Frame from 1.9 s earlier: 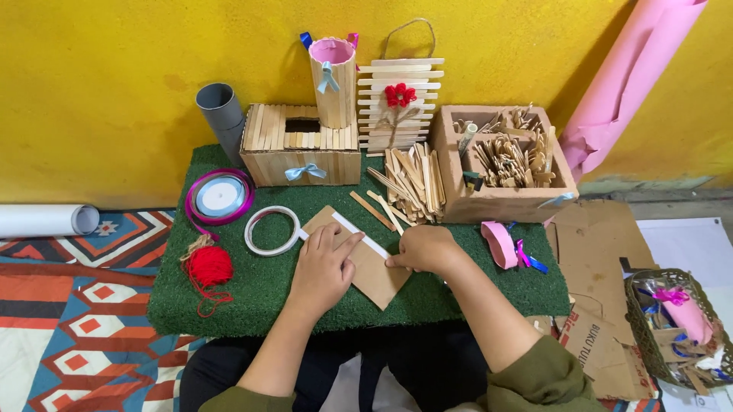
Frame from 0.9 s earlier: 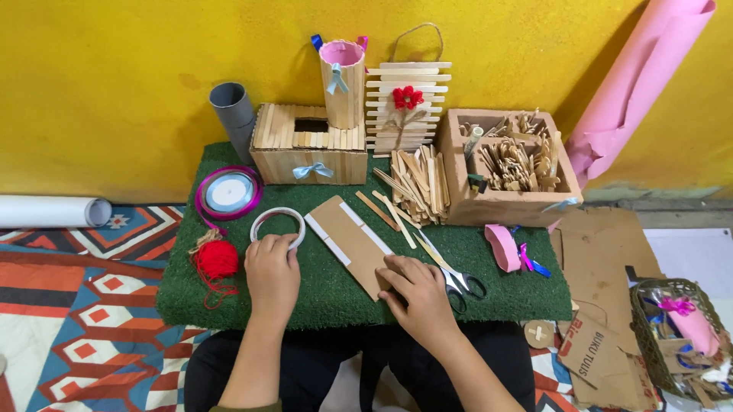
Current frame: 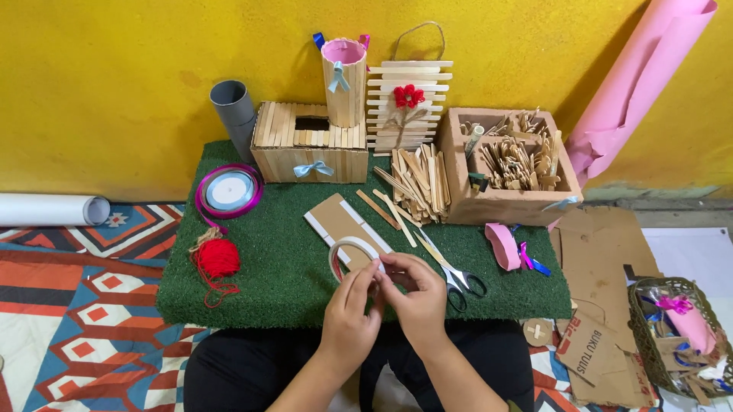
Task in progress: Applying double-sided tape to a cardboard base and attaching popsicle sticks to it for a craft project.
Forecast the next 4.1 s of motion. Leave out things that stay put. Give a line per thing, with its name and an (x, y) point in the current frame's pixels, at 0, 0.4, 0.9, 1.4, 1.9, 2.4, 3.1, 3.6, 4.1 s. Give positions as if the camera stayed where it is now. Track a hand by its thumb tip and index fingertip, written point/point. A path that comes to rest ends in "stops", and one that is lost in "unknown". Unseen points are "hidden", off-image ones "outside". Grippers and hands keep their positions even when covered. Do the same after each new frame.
white double-sided tape roll: (354, 261) (348, 253) (344, 253) (319, 251) (317, 261) (346, 281) (347, 311) (349, 310) (350, 324)
black-handled scissors: (448, 270) (448, 270) (448, 270) (441, 266) (463, 290) (407, 288) (404, 303) stops
left hand: (379, 298)/(377, 262) (374, 283)/(376, 251) (369, 286)/(376, 248) (334, 263)/(334, 253) (320, 259)/(316, 237) (349, 285)/(349, 254) (356, 305)/(369, 280) (356, 309)/(371, 283) (357, 319)/(369, 298)
right hand: (379, 279)/(381, 260) (375, 272)/(376, 256) (378, 267)/(380, 261) (440, 281)/(435, 252) (485, 317)/(477, 292) (415, 330)/(410, 287) (426, 323)/(403, 301) (430, 319)/(404, 303) (427, 318)/(403, 296)

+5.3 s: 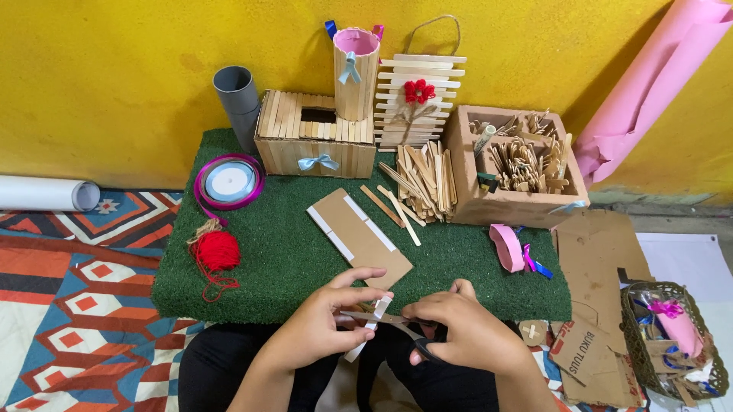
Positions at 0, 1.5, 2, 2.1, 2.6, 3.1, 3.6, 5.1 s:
white double-sided tape roll: (365, 331) (363, 300) (276, 228) stops
black-handled scissors: (399, 323) (450, 266) stops
left hand: (368, 336)/(390, 300) (376, 332)/(407, 286) (306, 253)/(319, 208) (306, 252)/(317, 211) (355, 269)/(372, 244) (352, 272)/(371, 249) stops
right hand: (413, 362)/(405, 325) (411, 298)/(411, 290) (390, 286)/(408, 250) (365, 298)/(394, 253) (403, 263)/(402, 259) (403, 268)/(399, 270) (403, 270)/(397, 266) (407, 284)/(397, 272)

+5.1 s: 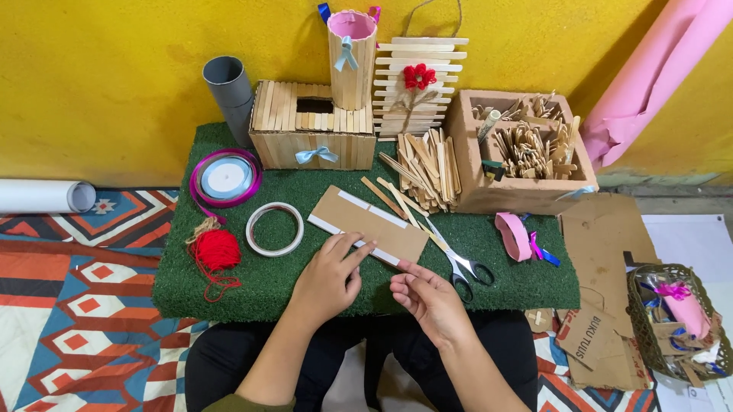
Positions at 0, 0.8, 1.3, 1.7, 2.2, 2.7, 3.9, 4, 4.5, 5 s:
white double-sided tape roll: (275, 229) (275, 229) (275, 229) (275, 229) (275, 229) (275, 229) (275, 229) (273, 227) (362, 253) (374, 262)
left hand: (353, 271)/(372, 241) (353, 273)/(375, 243) (353, 274)/(374, 247) (354, 273)/(374, 246) (354, 274)/(374, 244) (354, 275)/(374, 246) (311, 251)/(292, 219) (293, 250)/(288, 221) (357, 272)/(351, 240) (368, 292)/(369, 256)
right hand: (410, 277)/(400, 264) (410, 278)/(399, 265) (413, 279)/(400, 266) (414, 279)/(400, 265) (415, 285)/(400, 267) (416, 287)/(405, 266) (409, 293)/(418, 259) (407, 294)/(408, 274) (359, 290)/(363, 247) (374, 294)/(372, 272)

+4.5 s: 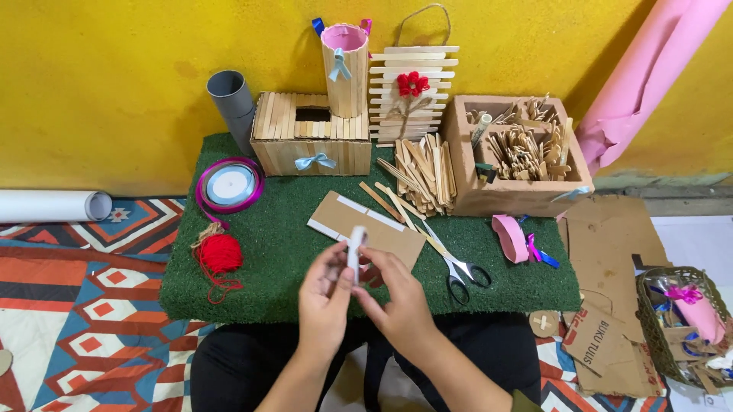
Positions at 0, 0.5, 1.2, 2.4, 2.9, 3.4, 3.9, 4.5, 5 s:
white double-sided tape roll: (356, 255) (367, 263) (395, 303) (365, 305) (371, 327) (347, 315) (374, 299) (313, 259) (313, 255)
black-handled scissors: (451, 261) (451, 261) (451, 261) (416, 304) (415, 317) (467, 258) (471, 241) stops
left hand: (354, 274)/(348, 243) (365, 294)/(366, 259) (381, 308)/(391, 293) (368, 308)/(374, 274) (376, 322)/(386, 296) (349, 307)/(362, 262) (378, 306)/(403, 276) (357, 275)/(365, 238) (371, 273)/(381, 255)
right hand: (355, 292)/(359, 250) (370, 295)/(367, 273) (425, 286)/(446, 249) (431, 345)/(421, 308) (439, 344)/(420, 321) (482, 289)/(497, 263) (426, 298)/(425, 262) (434, 265)/(434, 260) (413, 264)/(413, 260)

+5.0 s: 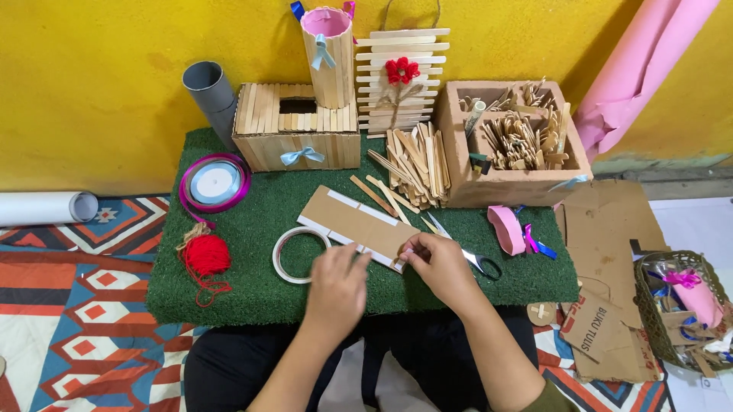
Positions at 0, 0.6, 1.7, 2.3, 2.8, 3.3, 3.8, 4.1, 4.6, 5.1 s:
white double-sided tape roll: (301, 254) (301, 254) (301, 254) (303, 255) (347, 267) (353, 281) (338, 288) (337, 291) (344, 291) (352, 307)
black-handled scissors: (463, 254) (463, 254) (463, 254) (463, 254) (463, 254) (463, 254) (462, 261) (463, 278) (392, 311) (399, 321)
left hand: (362, 271)/(372, 253) (378, 301)/(396, 264) (371, 295)/(388, 271) (323, 278)/(318, 254) (361, 292)/(351, 266) (362, 303)/(363, 287) (336, 293)/(329, 269) (341, 294)/(337, 268) (349, 308)/(356, 274) (356, 319)/(369, 291)
right hand: (405, 261)/(406, 256) (404, 259)/(404, 257) (410, 245)/(420, 237) (415, 245)/(420, 243) (368, 288)/(363, 258) (374, 306)/(370, 291) (479, 291)/(480, 261) (486, 305)/(471, 267) (416, 348)/(408, 306) (431, 335)/(407, 313)

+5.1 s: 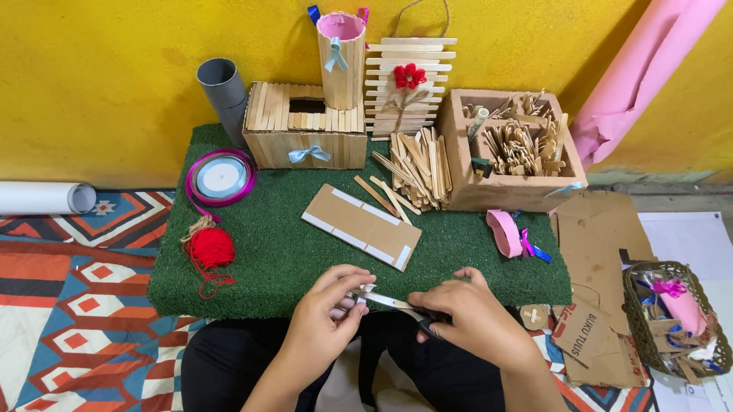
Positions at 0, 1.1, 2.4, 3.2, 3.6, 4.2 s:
white double-sided tape roll: (356, 300) (373, 301) (286, 253) stops
black-handled scissors: (408, 308) (490, 249) stops
left hand: (360, 312)/(373, 285) (369, 300)/(370, 264) (400, 250)/(397, 227) stops
right hand: (431, 329)/(408, 307) (399, 285)/(393, 269) (414, 223)/(411, 228) (417, 222)/(421, 232) (423, 225)/(428, 232) (422, 234)/(408, 220)

